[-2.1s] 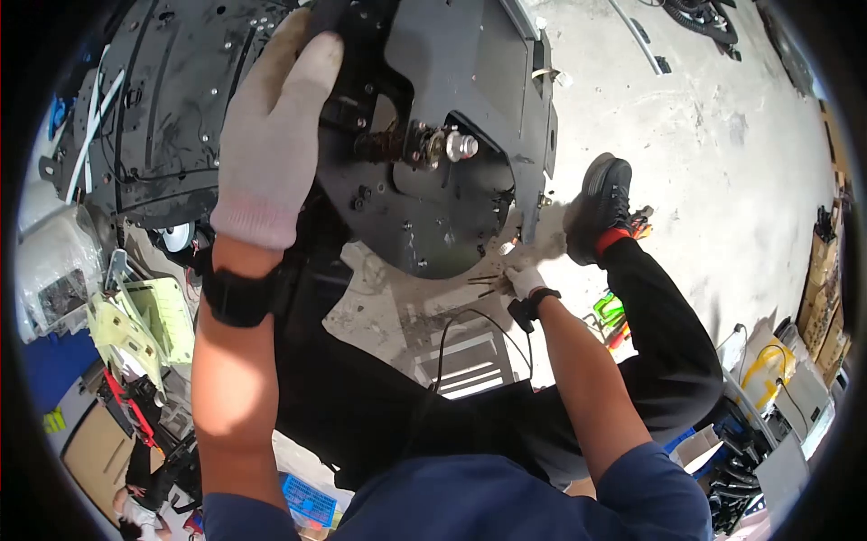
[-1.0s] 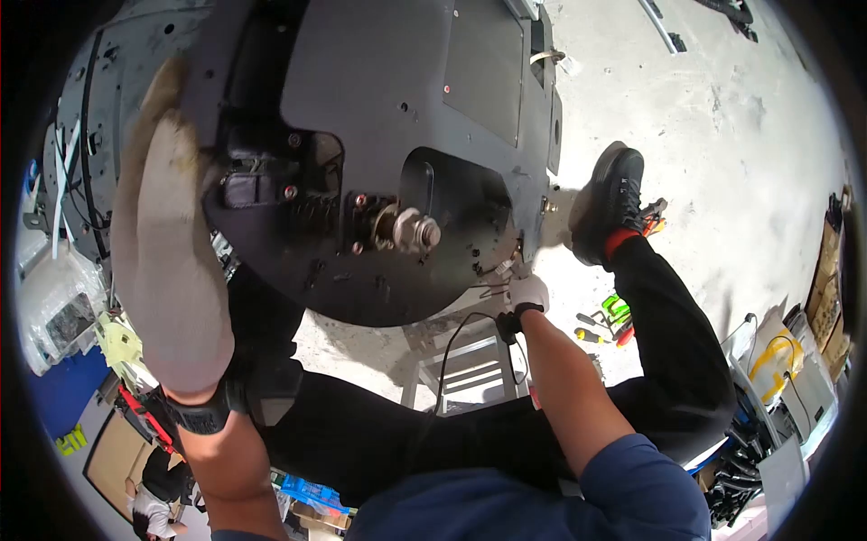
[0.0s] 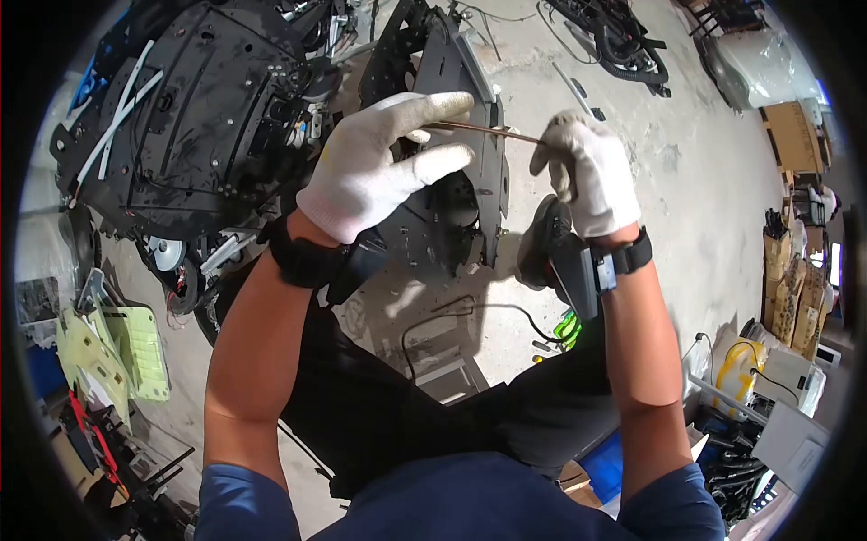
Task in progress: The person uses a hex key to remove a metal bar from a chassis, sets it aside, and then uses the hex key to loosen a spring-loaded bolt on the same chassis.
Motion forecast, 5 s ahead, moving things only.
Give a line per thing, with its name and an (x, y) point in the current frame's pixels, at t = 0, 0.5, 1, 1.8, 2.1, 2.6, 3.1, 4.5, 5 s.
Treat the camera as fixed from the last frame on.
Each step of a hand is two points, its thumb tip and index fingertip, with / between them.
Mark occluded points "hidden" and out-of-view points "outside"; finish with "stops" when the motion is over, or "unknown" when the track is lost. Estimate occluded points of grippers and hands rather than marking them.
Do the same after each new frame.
L-shaped hex key: (488, 131) (441, 116) (441, 141) (429, 142) (428, 141) (428, 143) (426, 140) (448, 123) (455, 130)
black metal chassis with spring-loaded bolt: (444, 169) (444, 169) (422, 128) (418, 129) (417, 130) (425, 127) (417, 127) (437, 140) (446, 139)
left hand: (440, 147)/(462, 106) (409, 96)/(419, 97) (373, 74)/(365, 71) (381, 75)/(373, 83) (384, 80)/(367, 78) (383, 80)/(369, 79) (381, 84)/(369, 78) (439, 130)/(433, 118) (442, 133)/(441, 123)
right hand: (556, 135)/(548, 149) (481, 135)/(478, 108) (477, 134)/(485, 156) (461, 134)/(477, 156) (461, 133)/(477, 156) (460, 134)/(475, 157) (452, 121)/(473, 160) (462, 125)/(477, 143) (477, 125)/(479, 117)

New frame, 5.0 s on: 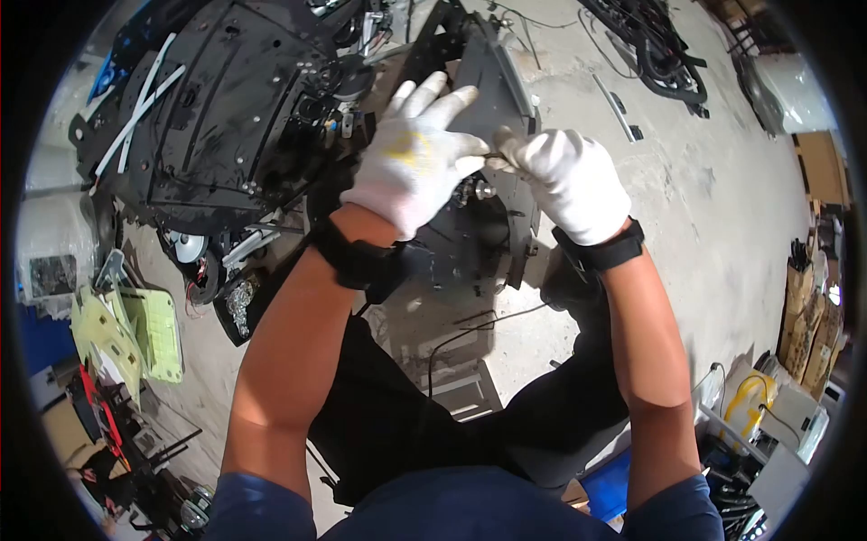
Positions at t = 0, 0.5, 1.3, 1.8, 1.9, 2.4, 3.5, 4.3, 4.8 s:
L-shaped hex key: (488, 156) (471, 140) (406, 108) (383, 111) (402, 131) (447, 161) (441, 166) (440, 162) (442, 159)
black metal chassis with spring-loaded bolt: (477, 168) (462, 158) (417, 124) (420, 114) (427, 122) (458, 144) (450, 137) (452, 148) (451, 151)
left hand: (473, 160)/(473, 147) (457, 144)/(454, 131) (378, 93)/(379, 63) (349, 47)/(353, 54) (360, 59)/(365, 65) (388, 102)/(390, 93) (380, 95)/(408, 106) (435, 169)/(438, 148) (424, 162)/(427, 144)
right hand: (512, 152)/(514, 143) (489, 116)/(482, 172) (427, 90)/(419, 104) (434, 78)/(416, 96) (460, 91)/(440, 106) (512, 139)/(488, 147) (505, 115)/(478, 135) (503, 117)/(479, 143) (498, 134)/(475, 143)

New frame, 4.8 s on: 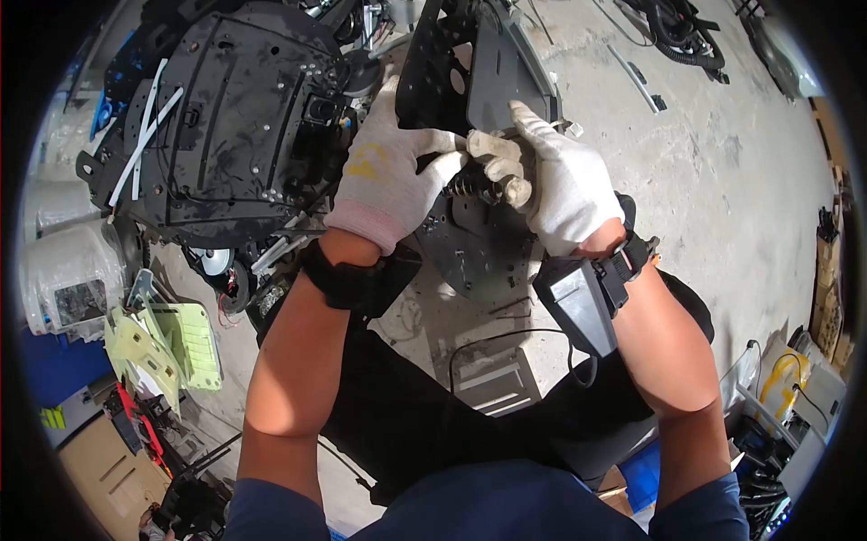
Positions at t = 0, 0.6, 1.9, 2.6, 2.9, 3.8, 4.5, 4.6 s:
L-shaped hex key: (463, 153) (471, 156) (484, 155) (492, 146) (496, 140) (481, 147) (490, 151) (493, 150)
left hand: (444, 158)/(445, 137) (448, 129)/(443, 118) (453, 162)/(452, 141) (461, 154)/(469, 134) (459, 157)/(466, 141) (459, 155)/(457, 136) stops
right hand: (520, 121)/(497, 132) (501, 142)/(510, 167) (523, 146)/(531, 164) (537, 142)/(523, 126) (537, 121)/(533, 117) (543, 142)/(530, 128) (537, 166)/(541, 164) (545, 157)/(544, 148)

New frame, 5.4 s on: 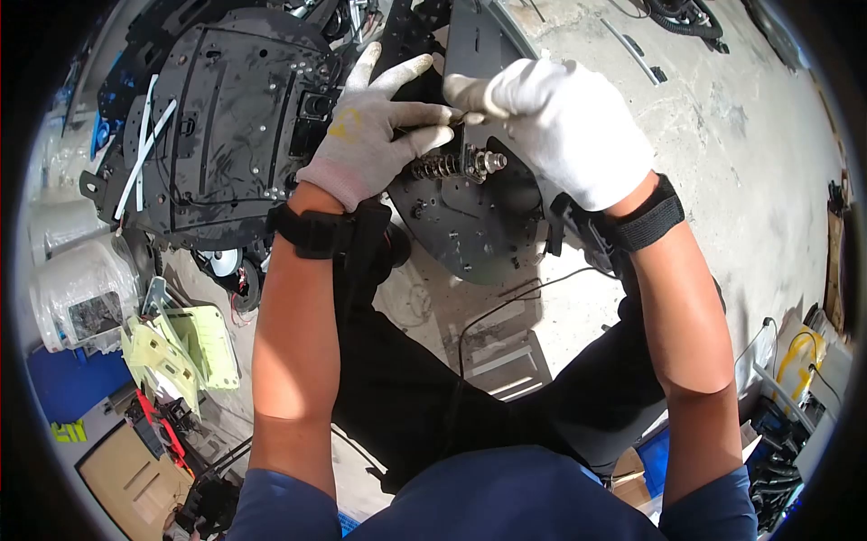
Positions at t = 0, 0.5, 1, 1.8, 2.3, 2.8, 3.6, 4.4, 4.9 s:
right hand: (495, 110)/(493, 101) (474, 96)/(514, 147) (517, 101)/(493, 75) (496, 124)/(490, 108) (487, 124)/(497, 123) (476, 81)/(509, 142) (499, 88)/(494, 106) (483, 92)/(502, 129) (486, 109)/(490, 120)

